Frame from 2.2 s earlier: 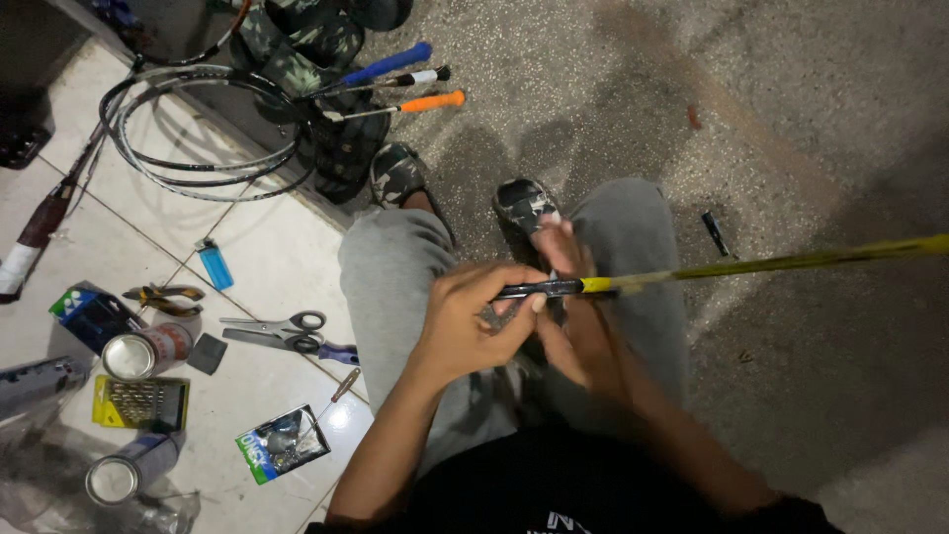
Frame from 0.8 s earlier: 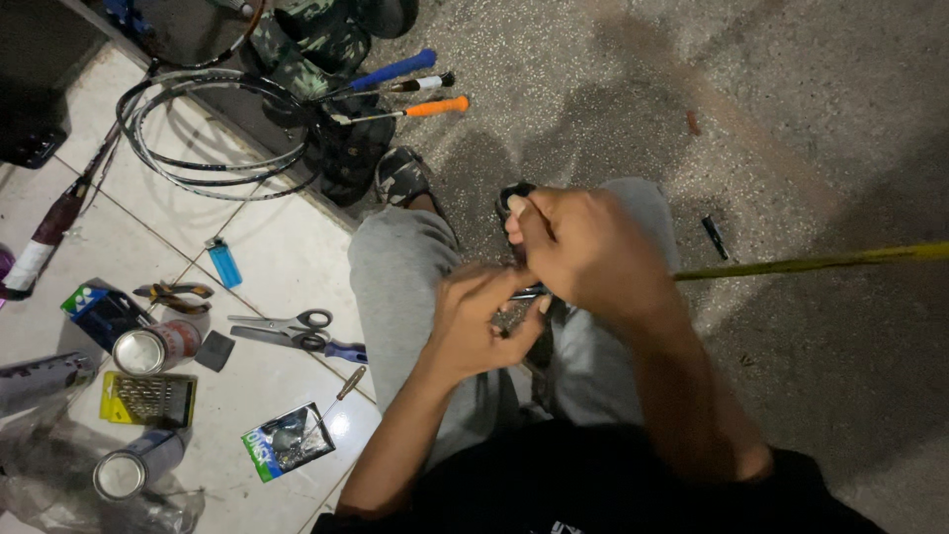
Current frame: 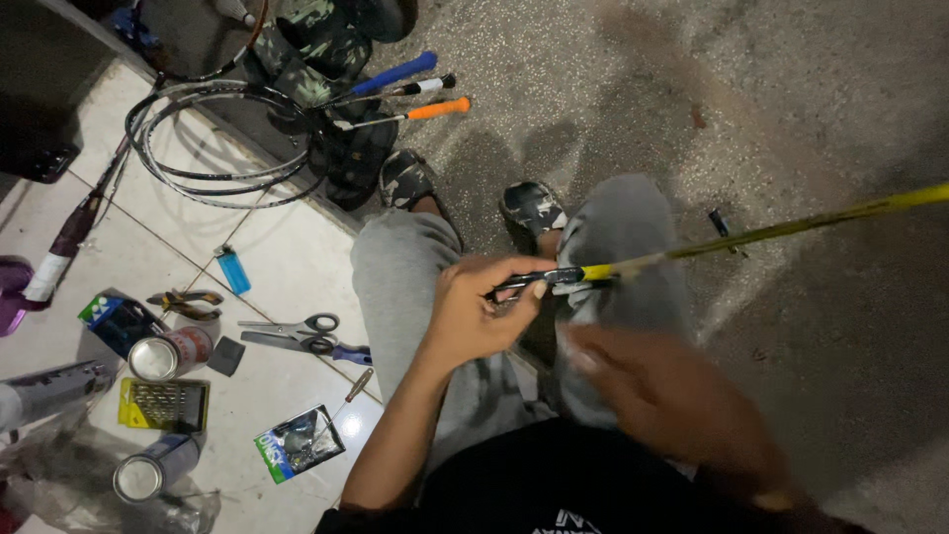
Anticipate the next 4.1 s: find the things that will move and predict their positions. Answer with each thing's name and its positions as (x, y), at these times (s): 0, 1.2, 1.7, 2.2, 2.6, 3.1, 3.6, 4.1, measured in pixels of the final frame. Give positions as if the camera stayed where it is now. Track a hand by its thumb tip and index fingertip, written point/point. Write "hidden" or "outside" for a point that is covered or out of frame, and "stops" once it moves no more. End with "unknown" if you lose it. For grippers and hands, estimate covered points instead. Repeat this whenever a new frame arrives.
right hand: (582, 365)/(568, 342) (596, 207)/(538, 230) (561, 184)/(516, 202) (569, 350)/(559, 321) (548, 343)/(533, 345) (618, 270)/(570, 302) (552, 208)/(529, 225) (701, 376)/(708, 313)

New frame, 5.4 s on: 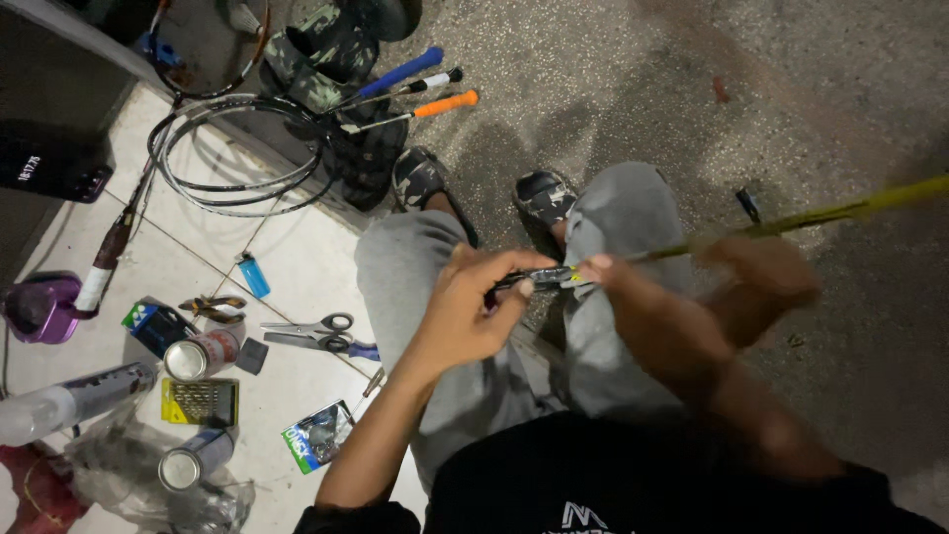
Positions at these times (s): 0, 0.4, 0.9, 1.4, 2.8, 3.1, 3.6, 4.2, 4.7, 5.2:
strip of clear tape: hidden hidden hidden hidden (558, 251) (558, 252) (576, 235) (554, 227) (547, 261) (547, 273)
left hand: (529, 292)/(553, 269) (520, 307)/(554, 296) (513, 302)/(557, 278) (528, 288)/(556, 272) (562, 274)/(560, 268) (562, 262)/(563, 254) (563, 273)/(565, 245) (530, 268)/(550, 210) (555, 306)/(538, 255) (561, 302)/(555, 284)
right hand: (600, 275)/(598, 269) (578, 265)/(556, 239) (587, 218)/(685, 181) (576, 342)/(573, 308) (703, 219)/(679, 228) (551, 253)/(543, 248) (592, 179)/(585, 223) (551, 255)/(544, 256) (530, 239)/(532, 248) (541, 275)/(548, 286)

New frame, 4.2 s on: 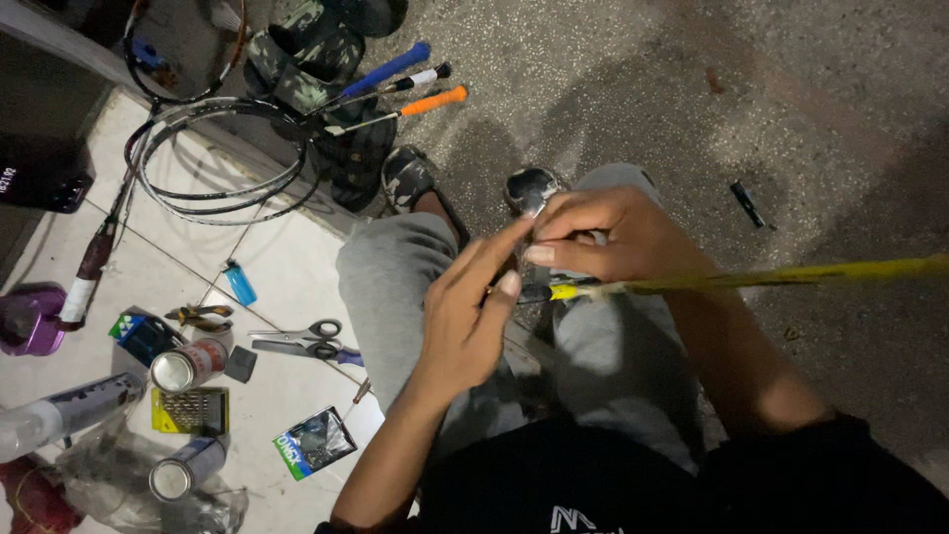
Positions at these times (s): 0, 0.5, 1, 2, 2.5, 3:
yellow and black badminton racket: (565, 292) (559, 293) (559, 294) (560, 271) (554, 274) (554, 300)
strip of clear tape: (537, 237) (532, 271) (532, 283) (533, 306) (531, 333) hidden
left hand: (512, 281)/(531, 221) (540, 317)/(521, 265) (546, 313)/(540, 294) (531, 307)/(530, 321) (527, 330)/(525, 338) (416, 221)/(423, 223)
right hand: (534, 266)/(528, 266) (513, 249)/(516, 257) (529, 281)/(536, 292) (608, 261)/(560, 240) (603, 262)/(561, 247) (610, 316)/(568, 293)

